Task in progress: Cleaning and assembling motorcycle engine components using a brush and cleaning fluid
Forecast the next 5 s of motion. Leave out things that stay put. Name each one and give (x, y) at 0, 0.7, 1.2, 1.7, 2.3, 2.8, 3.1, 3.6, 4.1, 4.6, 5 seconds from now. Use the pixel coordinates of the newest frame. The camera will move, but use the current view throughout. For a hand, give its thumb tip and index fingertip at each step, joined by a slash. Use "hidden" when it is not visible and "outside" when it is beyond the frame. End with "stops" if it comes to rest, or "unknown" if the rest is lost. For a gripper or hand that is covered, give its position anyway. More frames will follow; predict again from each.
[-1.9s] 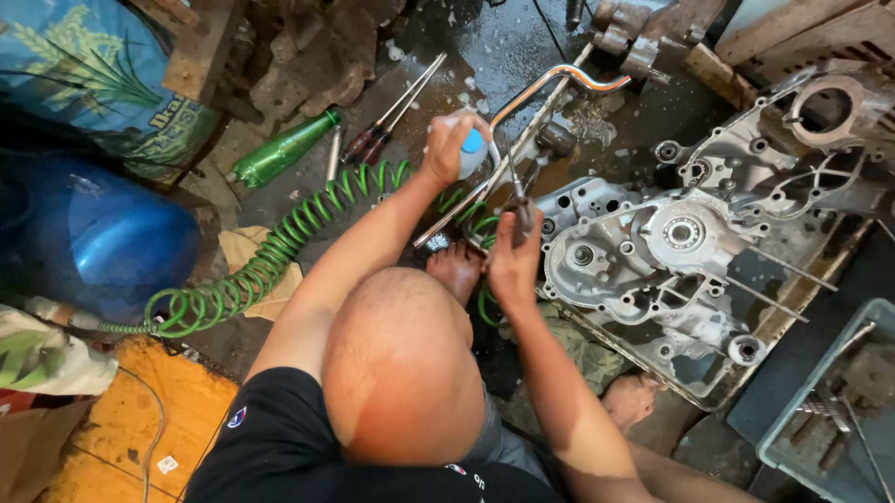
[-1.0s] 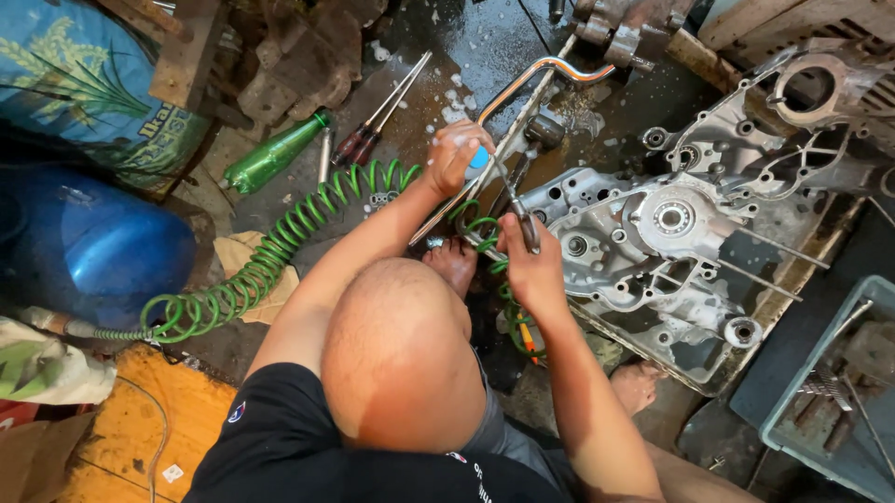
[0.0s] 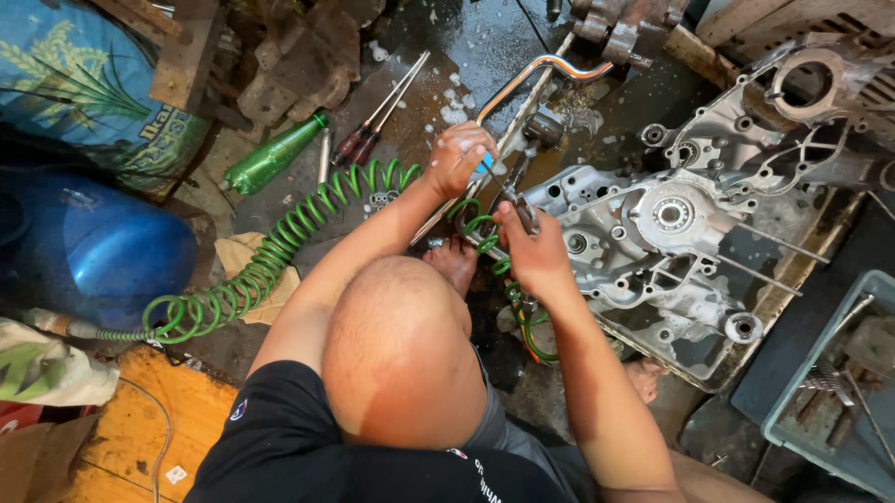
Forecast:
white plastic bottle with blue cap: (477, 168) (477, 167) (468, 160) (466, 153) (455, 146) (459, 144) (456, 140) (442, 123) (707, 49) (717, 226) (748, 263)
metal air blow gun on green coiled hose: (522, 211) (523, 211) (533, 214) (536, 224) (427, 229) (391, 217) (391, 217) (391, 217) (391, 217) hidden hidden
left hand: (482, 146)/(492, 157) (481, 146)/(493, 158) (481, 151)/(489, 149) (475, 132)/(485, 137) (462, 122)/(475, 128) (463, 127)/(474, 129) (455, 120)/(467, 124) (434, 97)/(431, 70) (374, 62)/(401, 67) (679, 254)/(657, 203) (780, 365)/(789, 288)
right hand: (508, 202)/(497, 220) (511, 201)/(499, 222) (520, 204)/(504, 223) (537, 209)/(519, 217) (434, 230)/(454, 212) (453, 158)/(458, 118) (453, 156)/(456, 118) (429, 135)/(445, 94) (809, 38)/(863, 63) outside/(871, 211) (865, 277)/(822, 254)

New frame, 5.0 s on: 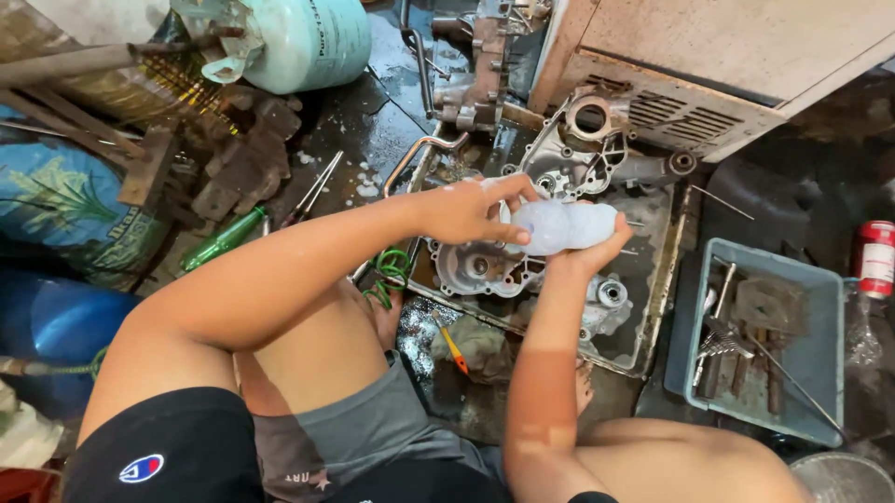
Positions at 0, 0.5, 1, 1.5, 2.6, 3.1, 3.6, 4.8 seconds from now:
white plastic bottle with blue cap: (562, 226) (656, 247) (584, 215) (572, 249) (618, 218) (577, 247) (522, 352) (583, 265)
left hand: (524, 242)/(531, 205) (450, 237)/(458, 225) (447, 232)/(442, 223) (458, 237)/(458, 235) (464, 238)/(471, 237) (458, 229)/(472, 231) (456, 206)/(462, 206) (426, 195)/(419, 192)
right hand: (626, 213)/(603, 208) (742, 273)/(717, 252) (625, 176)/(668, 170) (609, 192)/(644, 175) (654, 182)/(682, 158) (571, 205)/(589, 185) (481, 318)/(503, 252) (589, 214)/(614, 172)

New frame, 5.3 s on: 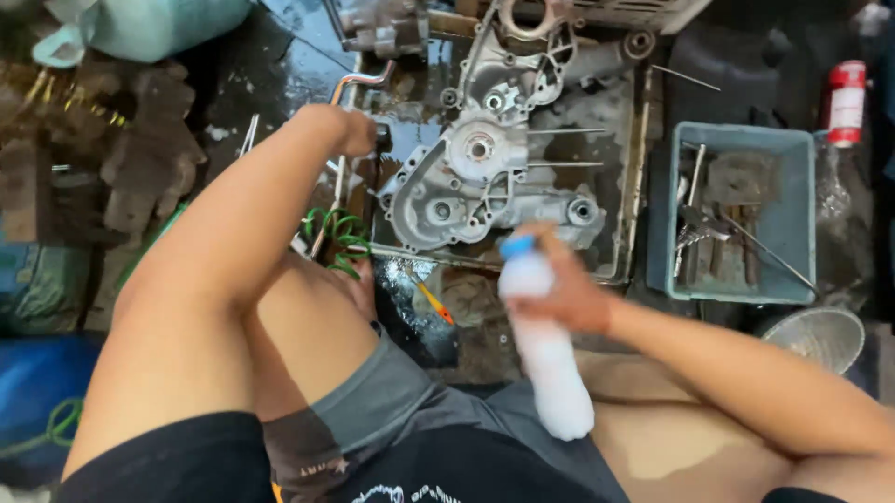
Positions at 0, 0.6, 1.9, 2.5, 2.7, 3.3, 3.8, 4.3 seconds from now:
white plastic bottle with blue cap: (544, 338) (569, 330) (805, 260) outside (806, 239) (526, 192) (465, 192) (489, 211)
steel gear with shaft: (740, 180) (740, 180) (740, 180) (625, 193) (504, 174) (386, 104) (369, 129) (383, 138)
left hand: (361, 147)/(355, 149) (393, 145)/(393, 145) (681, 242)/(661, 234) (626, 192)/(640, 158) (509, 155)/(507, 130) (354, 66)/(361, 67) (346, 92)/(347, 96) (366, 103)/(366, 110)
right hand: (508, 317)/(518, 235) (544, 298)/(543, 248) (806, 232)/(886, 186) outside (859, 186)/outside (478, 180)/(475, 108) (439, 188)/(413, 141) (432, 200)/(409, 147)

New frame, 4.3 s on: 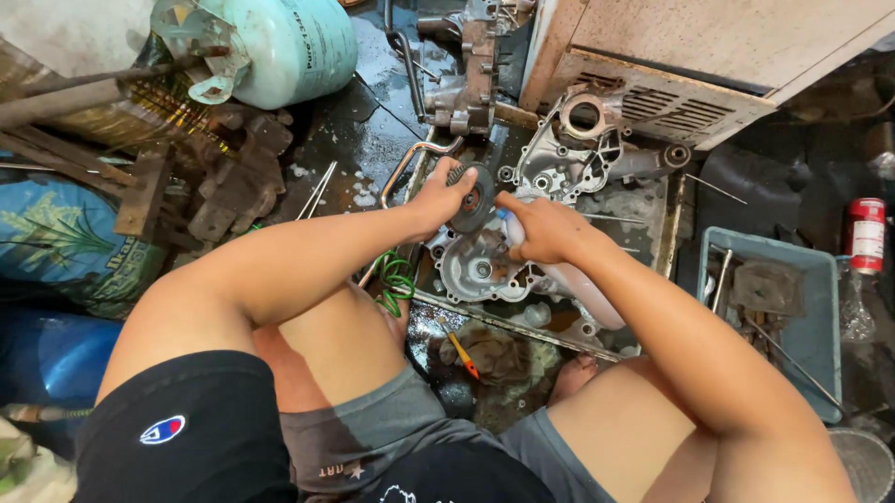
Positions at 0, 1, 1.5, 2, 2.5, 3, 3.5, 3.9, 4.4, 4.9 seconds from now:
white plastic bottle with blue cap: (562, 271) (646, 275) (638, 277) (623, 269) (620, 273) (625, 271) (623, 271) (600, 256) (492, 188) (341, 206)
steel gear with shaft: (470, 200) (474, 98) (483, 103) (495, 108) (497, 107) (495, 106) (504, 120) (508, 151) (433, 147) (311, 150)
left hand: (470, 169)/(466, 175) (483, 68)/(473, 80) (476, 66)/(478, 82) (489, 71)/(494, 88) (490, 68)/(491, 74) (483, 67)/(485, 73) (491, 67)/(503, 93) (514, 103)/(509, 128) (433, 128)/(428, 119) (309, 146)/(297, 130)
right hand: (515, 254)/(500, 208) (596, 244)/(599, 191) (575, 243)/(578, 169) (559, 239)/(569, 178) (561, 248)/(561, 192) (565, 244)/(572, 184) (565, 241)/(568, 179) (541, 218)/(551, 167) (491, 159)/(530, 104) (366, 204)/(380, 171)

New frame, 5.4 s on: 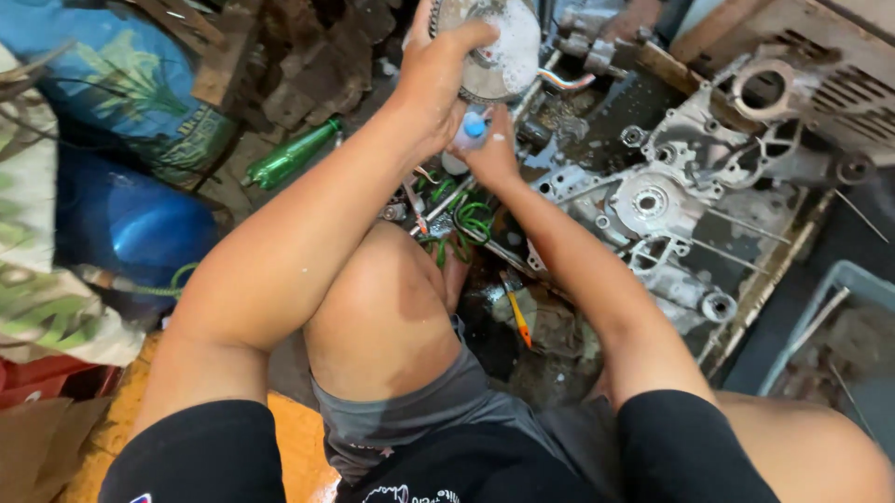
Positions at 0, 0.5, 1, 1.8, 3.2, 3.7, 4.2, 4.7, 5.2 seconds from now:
white plastic bottle with blue cap: (466, 142) (553, 173) stops
steel gear with shaft: (487, 45) (574, 62) (690, 73) (848, 142) (835, 138) (831, 144) (826, 153) stops
orange-handled brush: (517, 313) (519, 303) (648, 306) outside outside outside outside outside outside
left hand: (482, 34)/outside (576, 47)/(564, 4) (688, 10)/(686, 17) outside/(852, 85) outside/(841, 80) (886, 56)/(822, 83) outside/(833, 89) outside/(801, 76) (894, 76)/(844, 91)
right hand: (450, 149)/(483, 111) (527, 326)/(536, 310) (624, 309)/(632, 303) outside outside outside outside outside outside

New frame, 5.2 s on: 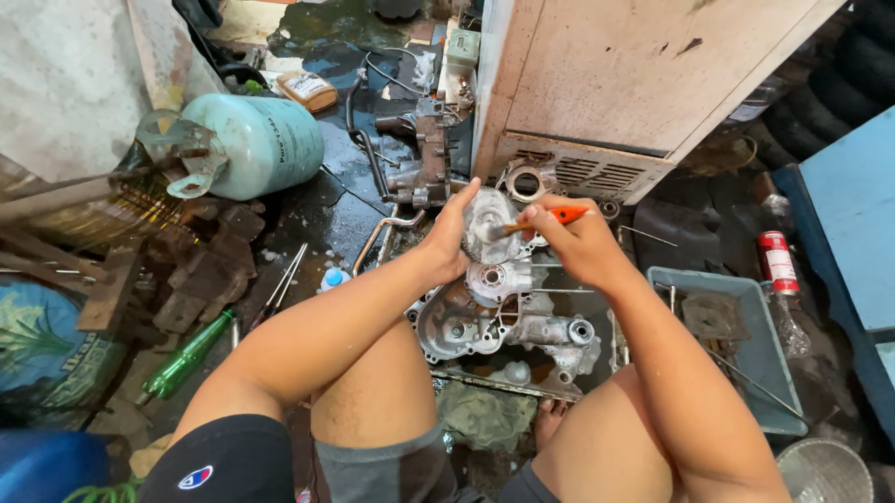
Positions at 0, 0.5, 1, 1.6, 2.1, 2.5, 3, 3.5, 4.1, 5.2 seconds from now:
steel gear with shaft: (489, 225) (489, 221) (481, 218) (482, 216) (506, 223) (499, 220) (527, 218) (500, 271) (473, 285) (446, 260)
orange-handled brush: (543, 219) (555, 207) (551, 220) (566, 208) (549, 215) (538, 215) (571, 212) (565, 285) (534, 287) (512, 242)
left hand: (477, 182)/(481, 193) (479, 178)/(479, 192) (474, 178)/(464, 194) (476, 185)/(462, 193) (497, 197)/(483, 196) (486, 190)/(474, 186) (484, 170)/(515, 174) (511, 205)/(501, 226) (472, 232)/(452, 253) (463, 219)/(441, 224)
right hand: (528, 212)/(520, 232) (539, 201)/(536, 215) (536, 214)/(535, 239) (559, 198)/(549, 215) (506, 226)/(520, 219) (505, 224)/(521, 216) (546, 221)/(556, 204) (522, 303)/(510, 280) (497, 316)/(495, 302) (489, 240)/(491, 253)

